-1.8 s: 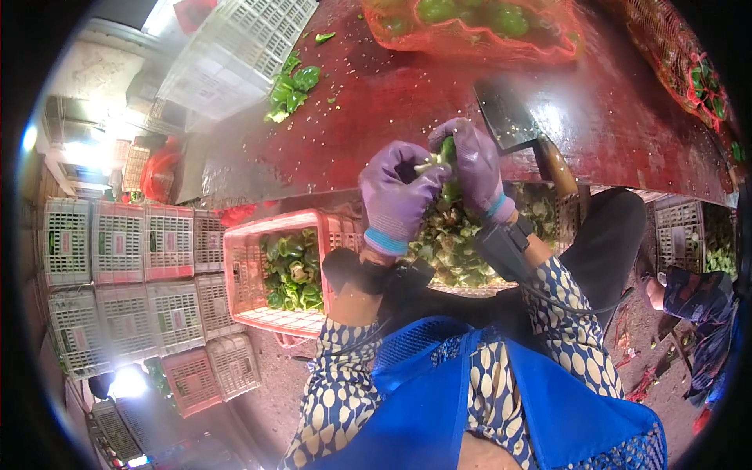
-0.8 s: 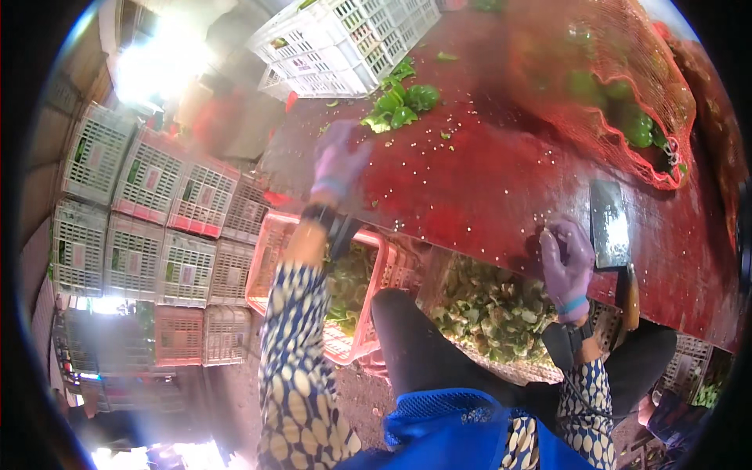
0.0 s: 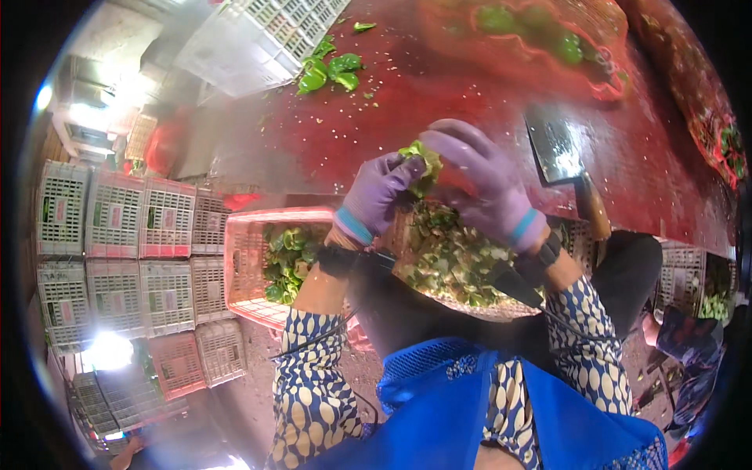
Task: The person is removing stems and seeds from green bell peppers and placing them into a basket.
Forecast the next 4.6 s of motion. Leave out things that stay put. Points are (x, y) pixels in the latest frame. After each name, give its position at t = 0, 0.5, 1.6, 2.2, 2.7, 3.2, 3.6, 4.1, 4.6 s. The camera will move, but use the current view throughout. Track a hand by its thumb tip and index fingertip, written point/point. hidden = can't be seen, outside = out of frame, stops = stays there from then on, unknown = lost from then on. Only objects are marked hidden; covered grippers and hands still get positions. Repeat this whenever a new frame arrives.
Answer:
green pepper piece with stem: (421, 164) (451, 180) (473, 207) hidden hidden hidden hidden hidden hidden
green pepper half: (345, 63) (345, 63) (345, 63) (349, 63) (417, 137) (450, 127) (430, 161) (453, 166) (488, 184)
small green pepper piece: (345, 80) (345, 80) (345, 80) (336, 73) (368, 122) (332, 191) hidden hidden hidden
left hand: (416, 158)/(425, 158) (461, 200)/(455, 194) (333, 250)/(331, 247) (365, 78)/(349, 71) (367, 140)/(368, 108) (329, 204)/(330, 171) (402, 194)/(395, 164) (438, 191)/(431, 168) (406, 205)/(413, 170)
right hand: (445, 188)/(434, 145) (467, 191)/(461, 167) (492, 201)/(483, 194) (500, 181)/(507, 185) (496, 170)/(500, 160) (443, 146)/(447, 105) (422, 187)/(436, 117) (466, 187)/(450, 140) (483, 176)/(478, 139)

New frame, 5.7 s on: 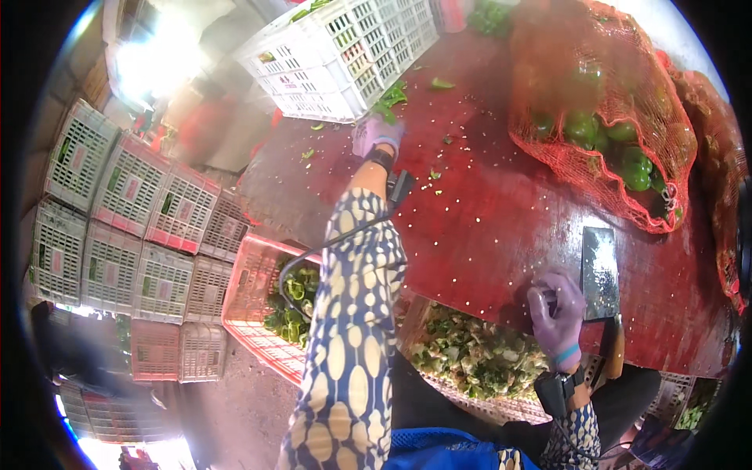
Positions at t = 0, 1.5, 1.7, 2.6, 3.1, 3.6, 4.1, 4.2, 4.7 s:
cleaver with wooden handle: (603, 286) (594, 277) (594, 274) (635, 263) (593, 275) stops
green pepper chunk: (381, 114) (303, 310) hidden hidden hidden hidden hidden hidden hidden
green bell pepper with long stem: hidden (578, 126) (578, 126) (578, 157) (502, 266) (508, 284) (528, 276) (521, 271) (508, 300)
left hand: (401, 119)/(378, 124) (310, 296)/(298, 281) (489, 217)/(489, 206) (576, 172)/(577, 146) (502, 281)/(503, 245) (490, 300)/(493, 268) (499, 281)/(515, 265) (501, 281)/(512, 263) (509, 299)/(509, 275)
right hand: (535, 295)/(542, 285) (597, 322)/(614, 299) (606, 322)/(616, 293) (629, 317)/(629, 293) (605, 317)/(618, 293) (517, 320)/(536, 256) (541, 309)/(549, 267) (540, 307)/(546, 265) (522, 298)/(520, 265)

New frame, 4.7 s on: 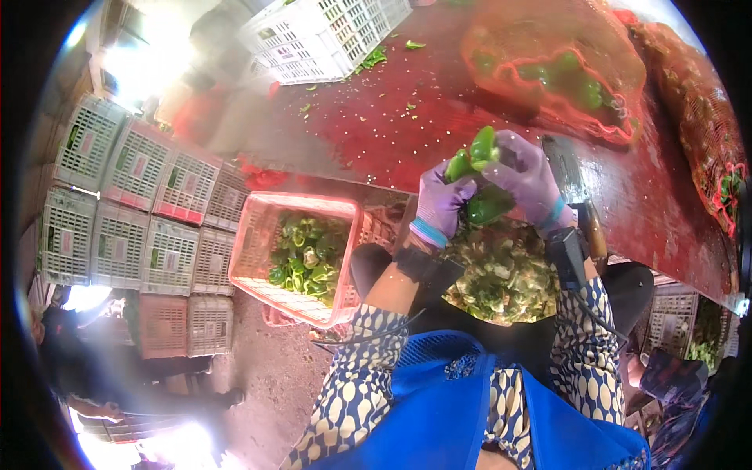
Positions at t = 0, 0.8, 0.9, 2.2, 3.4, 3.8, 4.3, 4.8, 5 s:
green bell pepper with long stem: (479, 182) (457, 215) (455, 214) (448, 221) (459, 213) (454, 221) (379, 246) hidden hidden
left hand: (480, 181)/(478, 163) (450, 190)/(447, 174) (451, 188)/(448, 170) (451, 195)/(445, 189) (457, 224)/(447, 206) (415, 219)/(408, 204) (387, 258)/(387, 231) (261, 262)/(266, 254) (283, 255)/(287, 252)
right hand: (486, 168)/(481, 145) (496, 160)/(486, 145) (492, 166)/(481, 153) (471, 172)/(482, 168) (477, 222)/(471, 205) (492, 195)/(479, 172) (381, 271)/(373, 216) (548, 203)/(554, 182) (591, 218)/(599, 196)

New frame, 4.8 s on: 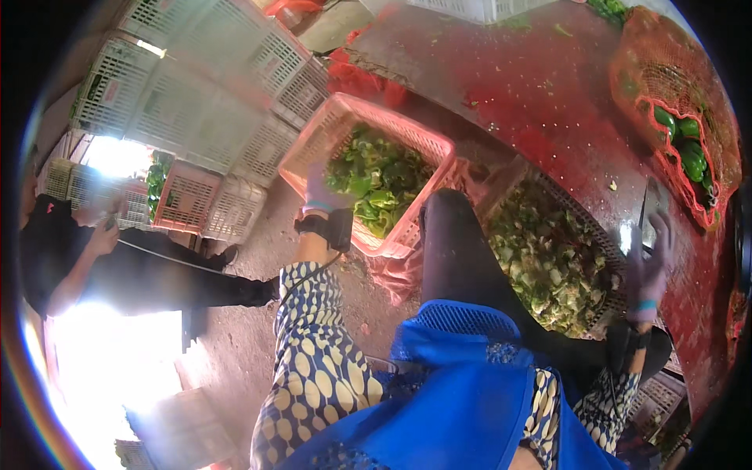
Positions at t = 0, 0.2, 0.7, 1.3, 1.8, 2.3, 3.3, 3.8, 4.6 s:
cleaver with wooden handle: (653, 217) (659, 227) (694, 229) (691, 248) (694, 259) (703, 266) (697, 244) (605, 142) (586, 122)
green bell pepper: hidden hidden hidden (665, 120) (665, 120) (667, 121) (579, 134) (563, 128) (578, 134)
left hand: (328, 160)/(334, 154) (352, 162)/(354, 162) (480, 144)/(483, 138) (646, 170)/(643, 156) (614, 172)/(613, 147) (684, 151)/(682, 139) (591, 140)/(580, 99) (571, 136)/(555, 100) (582, 152)/(561, 110)
right hand: (637, 235)/(650, 220) (653, 271)/(668, 257) (665, 279)/(668, 266) (661, 277)/(661, 276) (660, 279)/(664, 274) (676, 279)/(675, 274) (677, 266)/(672, 262) (619, 210)/(627, 170) (591, 188)/(597, 163)

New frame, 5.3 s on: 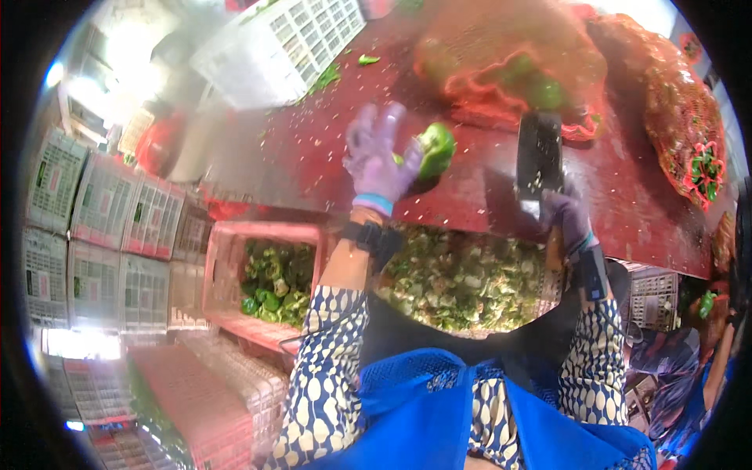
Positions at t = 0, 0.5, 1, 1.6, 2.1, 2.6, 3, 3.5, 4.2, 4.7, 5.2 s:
cleaver with wooden handle: (539, 162) (545, 173) (554, 178) (552, 169) (437, 167) (431, 165) (414, 150) (438, 154) (579, 185) (575, 183) (571, 179)
green bell pepper: (430, 153) (311, 128) (318, 144) stops
green bell pepper: (542, 93) (542, 93) (532, 88) (413, 165) (405, 168) (404, 171) (407, 172) (412, 171) (353, 138) stops
green bell pepper: (436, 69) (436, 69) (436, 69) (436, 69) (436, 69) (436, 69) (436, 69) (436, 69) (436, 69) (436, 69) (428, 55)
open orange mesh sack of peppers: (512, 68) (512, 68) (512, 68) (512, 68) (512, 68) (512, 68) (512, 68) (512, 68) (512, 68) (509, 61) (496, 57)
left hand: (416, 158)/(396, 125) (376, 118)/(352, 92) (544, 95)/(551, 85) (415, 155)/(406, 144) (404, 154)/(396, 154) (407, 156)/(398, 152) (410, 160)/(395, 154) (375, 154)/(373, 151) (395, 135)/(386, 119) (466, 75)/(467, 68) (429, 86)/(432, 65)
right hand: (541, 198)/(534, 181) (543, 208)/(543, 201) (547, 209)/(547, 195) (547, 205)/(544, 192) (468, 207)/(466, 191) (463, 199)/(461, 178) (443, 185)/(443, 178) (456, 192)/(445, 185) (571, 214)/(570, 206) stops

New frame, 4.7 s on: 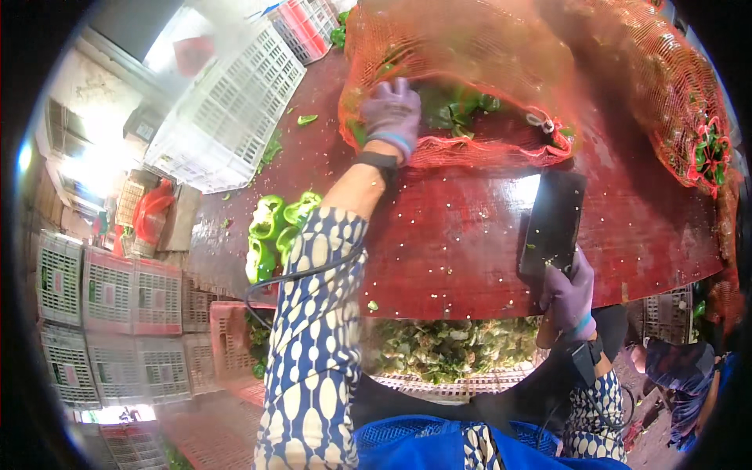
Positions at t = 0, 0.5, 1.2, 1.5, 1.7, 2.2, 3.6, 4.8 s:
cleaver with wooden handle: (552, 229) (548, 226) (548, 224) (550, 232) (490, 245) (432, 272) (497, 238) (530, 233)
green bell pepper: (357, 133) (346, 120) (427, 267) (394, 297) (388, 289) (374, 301) (400, 281) (313, 203)
open orange mesh sack of peppers: (458, 80) (442, 79) (452, 95) (452, 95) (452, 95) (452, 95) (452, 95) (461, 82)
left hand: (408, 117)/(408, 107) (370, 141)/(369, 114) (425, 245)/(404, 196) (399, 261)/(372, 213) (396, 260)/(381, 205) (416, 279)/(379, 229) (401, 253)/(390, 218) (465, 91)/(438, 56)
right hand: (551, 270)/(548, 256) (547, 269)/(545, 255) (544, 260)/(543, 245) (542, 274)/(541, 257) (500, 307)/(504, 285) (462, 330)/(466, 304) (509, 275)/(504, 256) (525, 279)/(523, 265)

